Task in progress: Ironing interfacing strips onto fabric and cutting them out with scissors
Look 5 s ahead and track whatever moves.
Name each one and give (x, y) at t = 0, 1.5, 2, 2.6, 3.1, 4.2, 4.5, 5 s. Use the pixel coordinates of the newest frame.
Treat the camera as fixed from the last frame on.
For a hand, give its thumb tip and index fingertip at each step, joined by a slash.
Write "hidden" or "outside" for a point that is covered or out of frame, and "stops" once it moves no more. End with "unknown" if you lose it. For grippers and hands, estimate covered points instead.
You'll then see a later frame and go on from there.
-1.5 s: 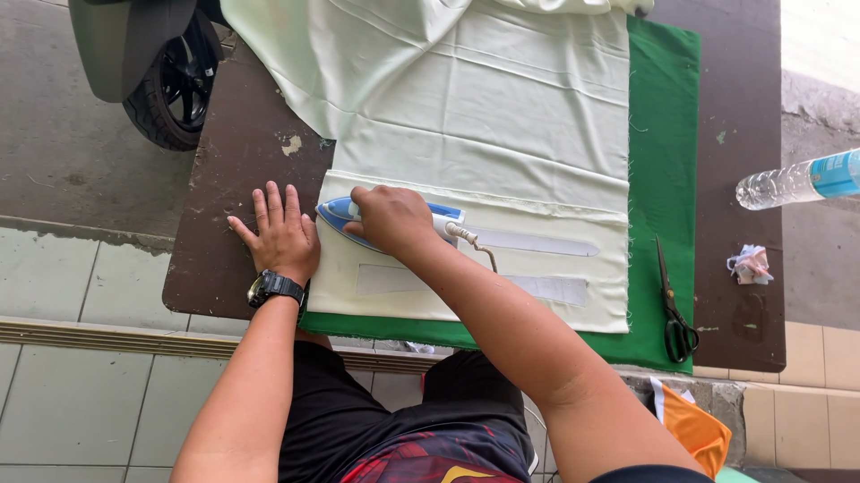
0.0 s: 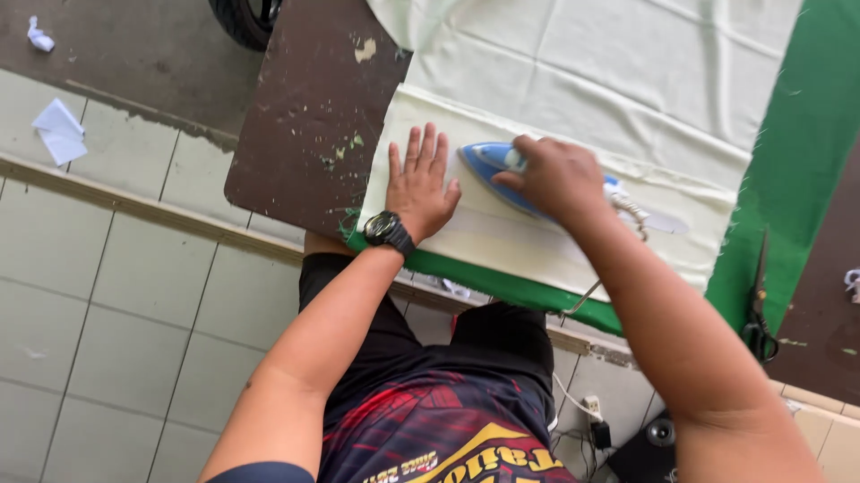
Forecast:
blue and white iron: (540, 185) (554, 187) (526, 175) (473, 152) (471, 152) (467, 156) (501, 167) (470, 157)
left hand: (455, 183)/(444, 135) (430, 153)/(404, 114) (403, 149)/(391, 115) (404, 172)/(373, 121) (400, 175)/(375, 126) (393, 175)/(372, 126) stops
right hand: (502, 179)/(519, 151) (512, 186)/(540, 158) (478, 181)/(510, 153) (423, 155)/(451, 133) (425, 154)/(447, 129) (418, 152)/(438, 132) (454, 166)/(473, 144) (419, 153)/(439, 134)

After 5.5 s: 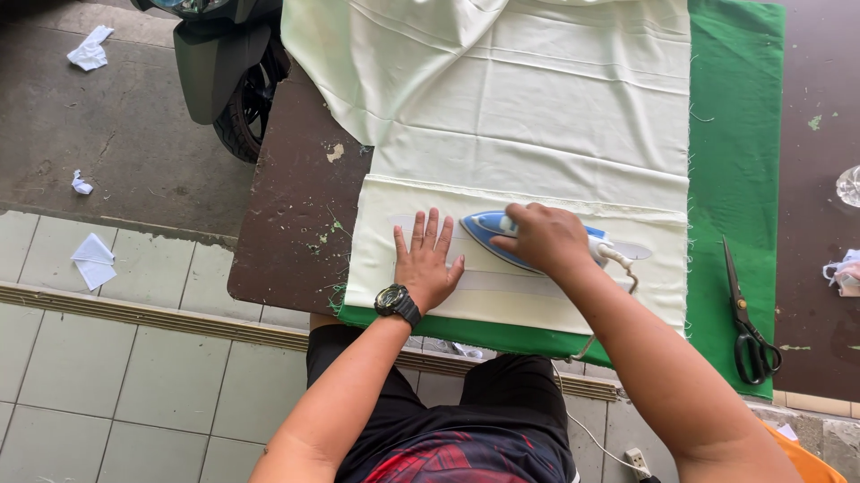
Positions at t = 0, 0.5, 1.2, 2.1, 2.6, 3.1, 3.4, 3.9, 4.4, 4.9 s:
blue and white iron: (535, 237) (564, 244) (524, 241) (659, 250) (681, 310) (658, 292) (655, 317) (649, 302) (639, 303) (634, 301)
right hand: (495, 242)/(514, 220) (522, 230)/(543, 221) (482, 217)/(495, 223) (628, 219)/(647, 225) (681, 272)/(711, 263) (670, 247)/(692, 240) (656, 282)/(679, 269) (664, 258)/(684, 252) (655, 258)/(677, 252) (653, 256)/(674, 248)

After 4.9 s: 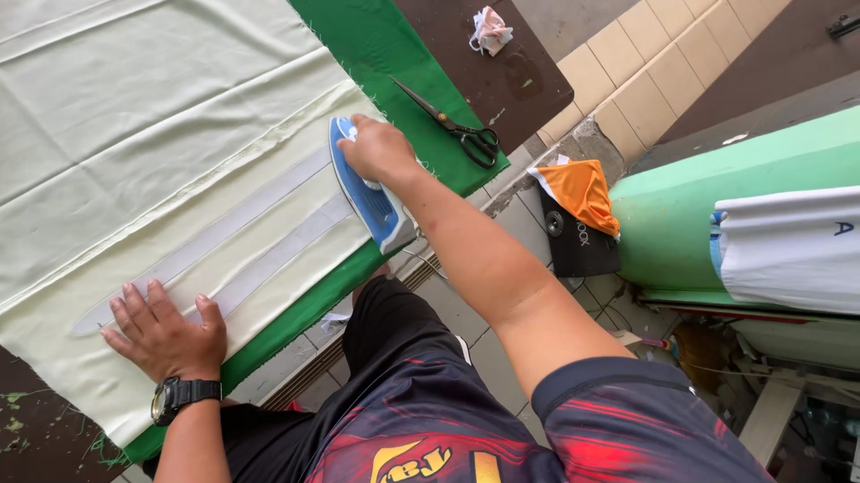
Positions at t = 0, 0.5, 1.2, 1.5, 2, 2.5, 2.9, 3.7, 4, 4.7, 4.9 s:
blue and white iron: (370, 185) (359, 197) (382, 190) (424, 206) (464, 251) (428, 218) (416, 223) (358, 177) (348, 168) (352, 212) (335, 196)
left hand: (198, 299)/(151, 282) (195, 301)/(146, 286) (198, 301)/(144, 288) (213, 275)/(156, 262) (344, 158)/(338, 132) (331, 163)/(323, 144) (336, 164)/(322, 141) (113, 328)/(28, 342) (67, 347)/outside (51, 320)/outside (52, 321)/outside
right hand: (342, 140)/(357, 117) (333, 156)/(345, 133) (351, 153)/(366, 126) (393, 176)/(400, 153) (461, 235)/(463, 206) (431, 213)/(432, 178) (416, 220)/(419, 185) (327, 153)/(335, 124) (316, 138)/(326, 112) (323, 194)/(329, 160) (302, 175)/(310, 144)

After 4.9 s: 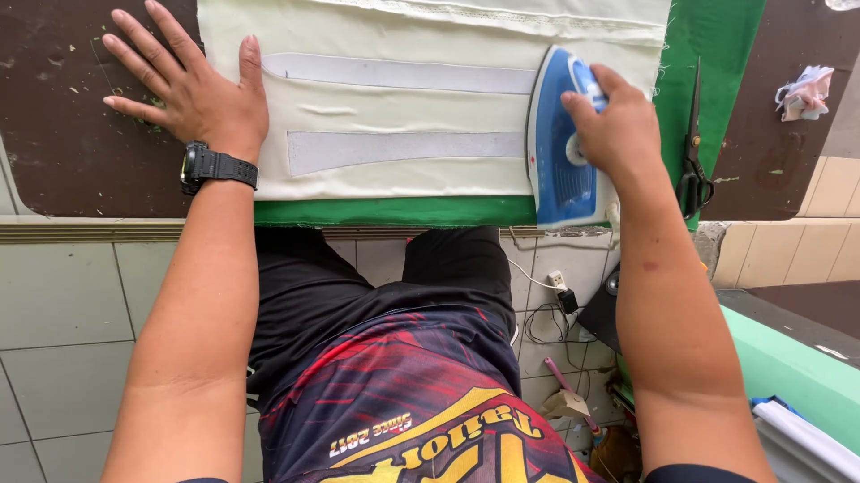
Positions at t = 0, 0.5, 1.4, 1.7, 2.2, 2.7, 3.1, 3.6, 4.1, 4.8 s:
blue and white iron: (567, 137) (577, 149) (618, 159) (630, 143) (613, 258) (612, 342) (637, 370) (663, 419) (687, 446) (687, 462)
left hand: (251, 30)/(146, 6) (255, 31)/(146, 6) (258, 26)/(149, 5) (255, 26)/(149, 2) (242, 32)/(146, 3) (566, 328)/(587, 313) (595, 371)/(629, 364) (629, 413)/(641, 393) (648, 431)/(657, 422) (686, 459)/(668, 439)
right hand: (570, 94)/(594, 68) (581, 104)/(604, 80) (633, 114)/(656, 96) (648, 92)/(673, 79) (617, 232)/(652, 198) (654, 343)/(657, 326) (666, 381)/(676, 360) (714, 470)/(701, 407) outside/(710, 434) outside/(710, 433)

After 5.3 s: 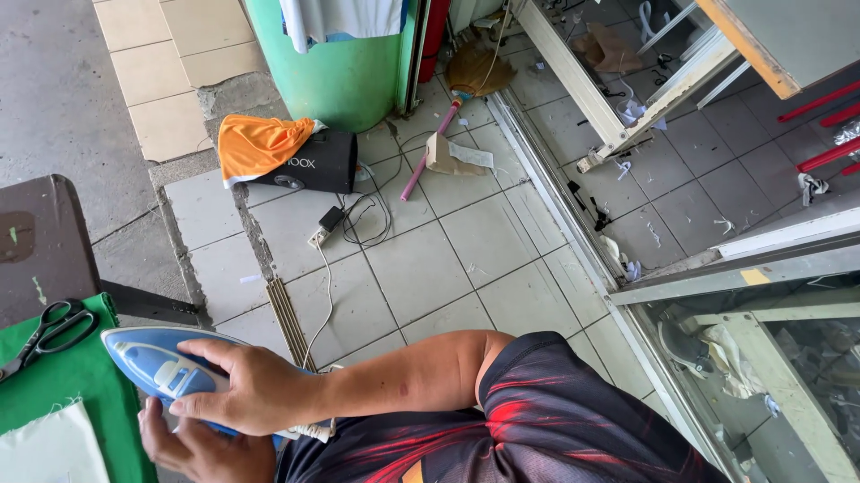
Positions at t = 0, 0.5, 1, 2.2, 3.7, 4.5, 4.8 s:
blue and white iron: (202, 381) (194, 409) (180, 439) outside (164, 473) (153, 481) (181, 458)
left hand: (209, 384)/(192, 407) (239, 419)/(193, 424) (219, 445)/(183, 455) outside (204, 472)/outside (211, 469)/outside (226, 457)/(176, 468)
right hand: (180, 406)/(182, 344) (174, 430)/(174, 369) (157, 471)/(143, 413) outside/(119, 455) outside/(123, 444) outside/(105, 467) (142, 476)/(135, 437)

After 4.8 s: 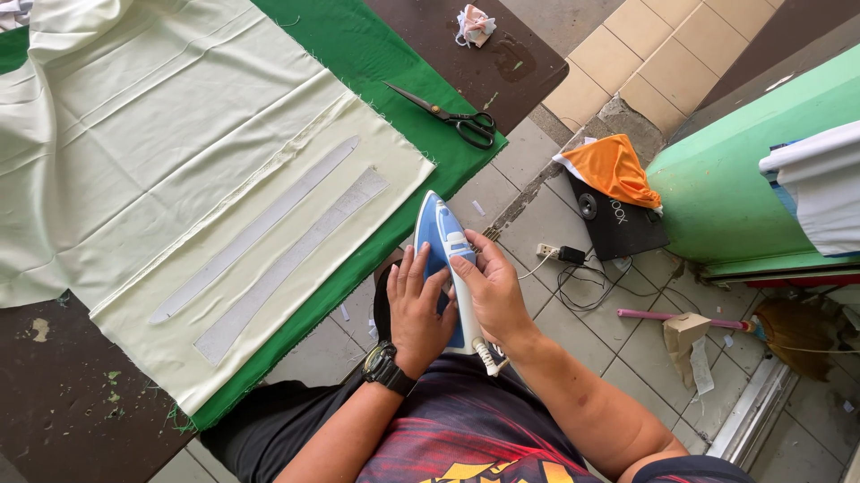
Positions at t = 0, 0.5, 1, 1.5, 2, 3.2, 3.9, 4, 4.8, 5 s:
blue and white iron: (447, 268) (445, 222) (505, 38) (415, 22) (415, 12) stops
black-handled scissors: (443, 114) (443, 114) (443, 114) (443, 114) (440, 111) (436, 135) (370, 70) (387, 62) (461, 226) (477, 226)
left hand: (455, 300)/(450, 272) (414, 267)/(396, 240) (337, 275)/(308, 245) (341, 280)/(312, 255) (348, 273)/(316, 248) (361, 268)/(340, 227) (360, 264)/(340, 231) (356, 247)/(335, 208) (354, 222)/(337, 187) (350, 213)/(323, 176)
right hand: (454, 257)/(463, 232) (454, 204)/(459, 184) (495, 38)/(502, 21) (399, 27)/(400, 13) (446, 135)/(434, 108) (448, 141)/(451, 153) (383, 76)/(382, 87) (385, 94)/(400, 87) (465, 264)/(481, 245) (480, 260)/(493, 241)

